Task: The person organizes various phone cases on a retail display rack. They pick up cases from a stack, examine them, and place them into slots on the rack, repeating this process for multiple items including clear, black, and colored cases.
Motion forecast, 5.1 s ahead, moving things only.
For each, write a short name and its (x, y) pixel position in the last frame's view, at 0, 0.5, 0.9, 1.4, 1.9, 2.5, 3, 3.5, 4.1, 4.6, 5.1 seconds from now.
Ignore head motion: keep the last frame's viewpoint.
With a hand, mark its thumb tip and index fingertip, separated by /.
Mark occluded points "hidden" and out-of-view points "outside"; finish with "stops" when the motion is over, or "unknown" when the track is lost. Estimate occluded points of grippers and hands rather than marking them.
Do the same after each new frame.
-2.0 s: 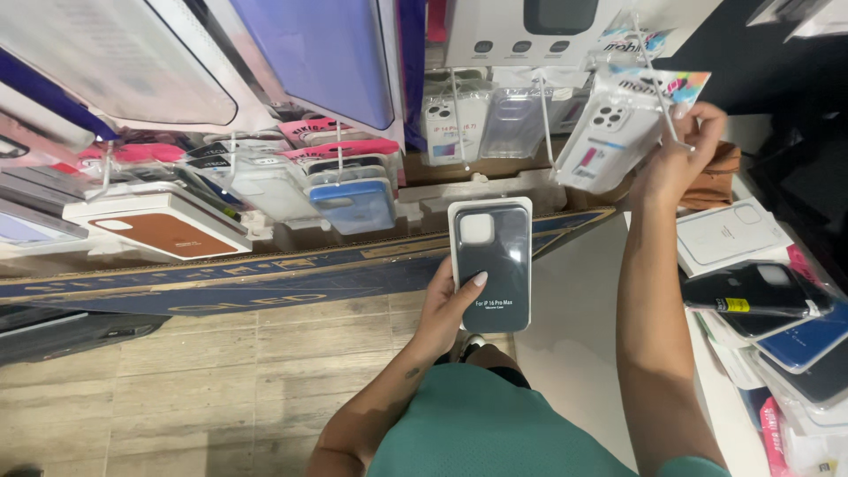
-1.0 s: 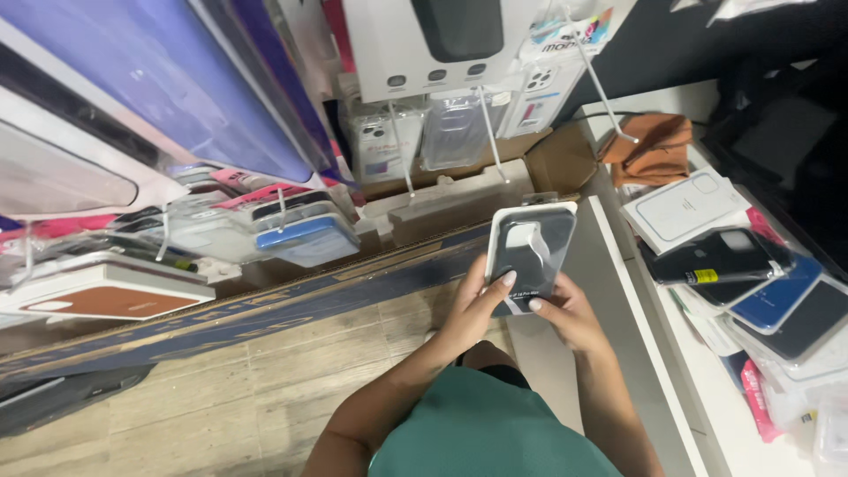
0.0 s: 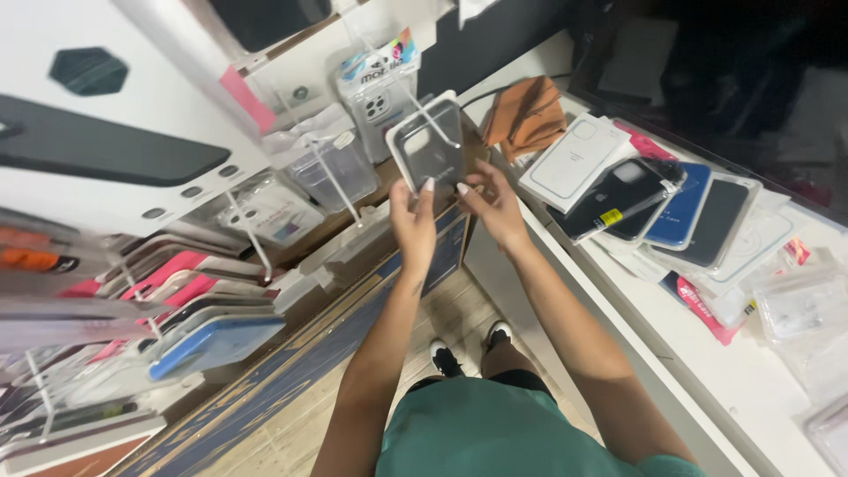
dark gray silicone case in white-rimmed package: (429, 152) (388, 108) stops
white phone case box with case outline: (574, 162) (574, 162) (574, 162) (591, 148) (615, 185) (450, 264) (374, 328) (321, 387) (284, 404) (306, 315) (282, 270)
left hand: (429, 184)/(415, 177) (383, 151)/(372, 155) (522, 177)/(481, 160) (576, 198)/(547, 149) (619, 237)/(565, 209) (474, 318)/(413, 290) (389, 354)/(341, 333) (337, 389)/(285, 378) (312, 391)/(224, 405) (332, 346)/(271, 333) (333, 297)/(290, 278)
right hand: (461, 188)/(473, 166) (554, 290)/(546, 272) (619, 287)/(608, 276) (622, 282)/(607, 275) (606, 265)/(586, 241) (479, 297)/(459, 278) (416, 343)/(400, 319) (372, 362)/(362, 352) (353, 361)/(344, 353) (374, 293)/(368, 277) (340, 259)/(332, 243)

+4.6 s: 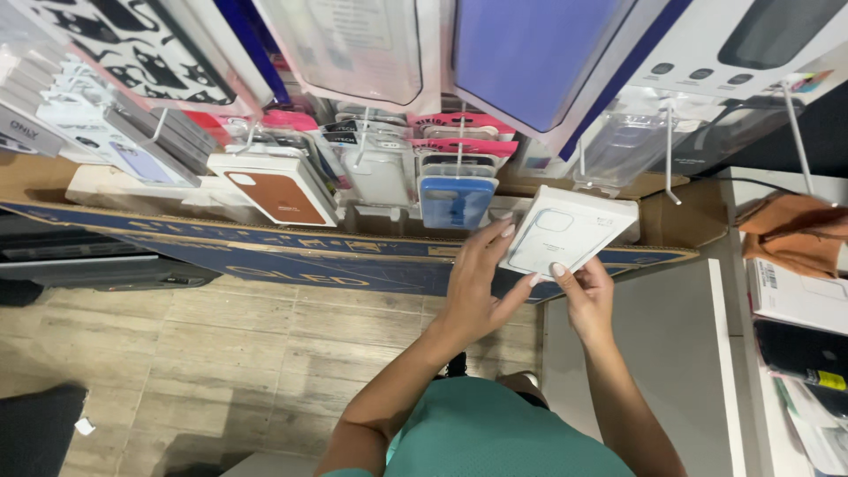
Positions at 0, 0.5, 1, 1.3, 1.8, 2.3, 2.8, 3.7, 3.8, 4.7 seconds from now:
white phone case box with case outline: (564, 235) (569, 187) (549, 145) (551, 151) (551, 151) (551, 151) (551, 151) (551, 151) (551, 151) hidden
black case in clear bag with yellow sticker: (806, 355) (806, 355) (806, 355) (806, 355) (806, 355) (822, 381) (747, 385) (603, 294) (571, 277) (546, 193)
left hand: (534, 275)/(513, 226) (550, 240)/(548, 198) (562, 216)/(557, 176) (590, 242)/(580, 206) (743, 383)/(791, 347) (774, 378)/(812, 383) (738, 436)/(769, 352) (571, 309)/(560, 278) (552, 294)/(532, 258) (559, 246)/(561, 212)
right hand: (554, 263)/(559, 248) (551, 216)/(554, 199) (537, 199)/(543, 186) (575, 276)/(572, 266) (731, 409)/(713, 396) (822, 428)/(783, 399) (752, 421)/(757, 410) (616, 329)/(612, 312) (588, 314)/(583, 296) (546, 236)/(544, 223)

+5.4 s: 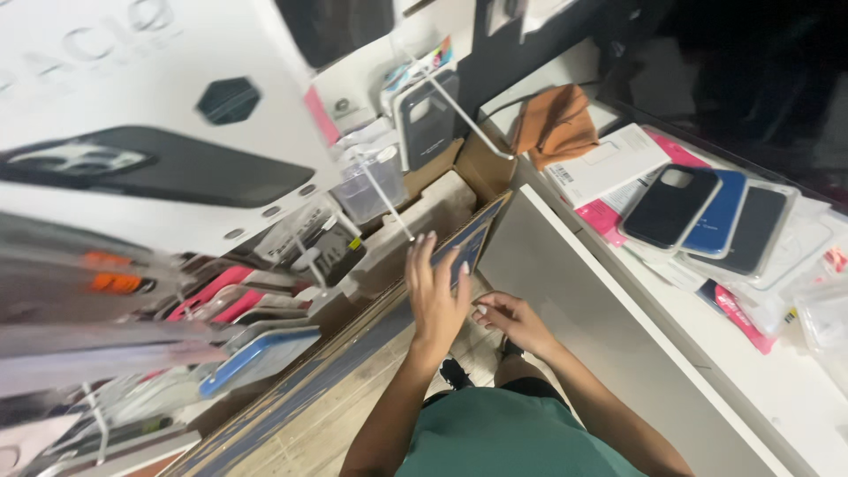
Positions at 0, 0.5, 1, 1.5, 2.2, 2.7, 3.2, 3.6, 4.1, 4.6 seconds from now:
white MagSafe case box with ring graphic: (607, 164) (607, 164) (617, 158) (606, 180) (550, 218) (420, 309) (301, 414) (201, 442) (193, 394) (168, 395)
left hand: (462, 266)/(454, 246) (585, 210)/(562, 164) (607, 191)/(576, 160) (542, 199)/(584, 204) (493, 247)/(532, 237) (417, 340)/(419, 320) (333, 421)/(313, 407) (256, 428)/(236, 417) (237, 386)/(230, 384) (225, 380)/(218, 383)
right hand: (479, 309)/(473, 305) (566, 304)/(557, 298) (602, 281)/(586, 275) (625, 247)/(613, 224) (561, 249)/(554, 232) (447, 329)/(438, 304) (353, 410)/(342, 393) (277, 423)/(264, 401) (292, 397)/(289, 359) (410, 373)/(404, 363)

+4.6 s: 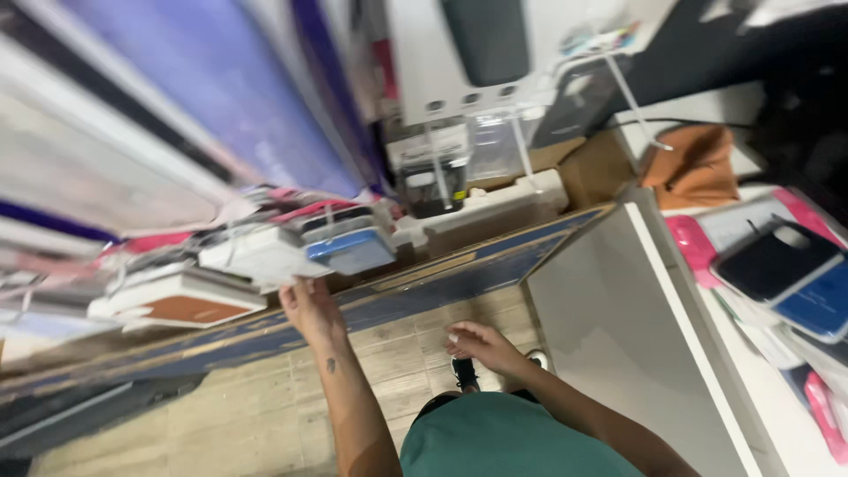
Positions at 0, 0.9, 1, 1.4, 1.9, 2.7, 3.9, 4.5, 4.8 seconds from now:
white MagSafe case box with ring graphic: (265, 256) hidden hidden hidden (244, 260) stops
black silicone case in white-rimmed package: (772, 260) (772, 260) (772, 260) (768, 260) (713, 266) (477, 317) (511, 258) (493, 166) (482, 155)
left hand: (297, 272)/(290, 272) (680, 302)/(654, 253) (728, 314)/(703, 242) (738, 301)/(729, 240) (698, 322)/(671, 263) (472, 270)/(454, 290) (508, 245)/(494, 197) (481, 228)/(450, 190) (484, 244)/(465, 213)
right hand: (451, 338)/(446, 327) (675, 329)/(656, 319) (697, 337)/(676, 325) (736, 338)/(711, 325) (693, 294)/(687, 273) (498, 345)/(483, 312) (519, 293)/(520, 258) (504, 196)/(504, 189) (488, 182)/(495, 178)

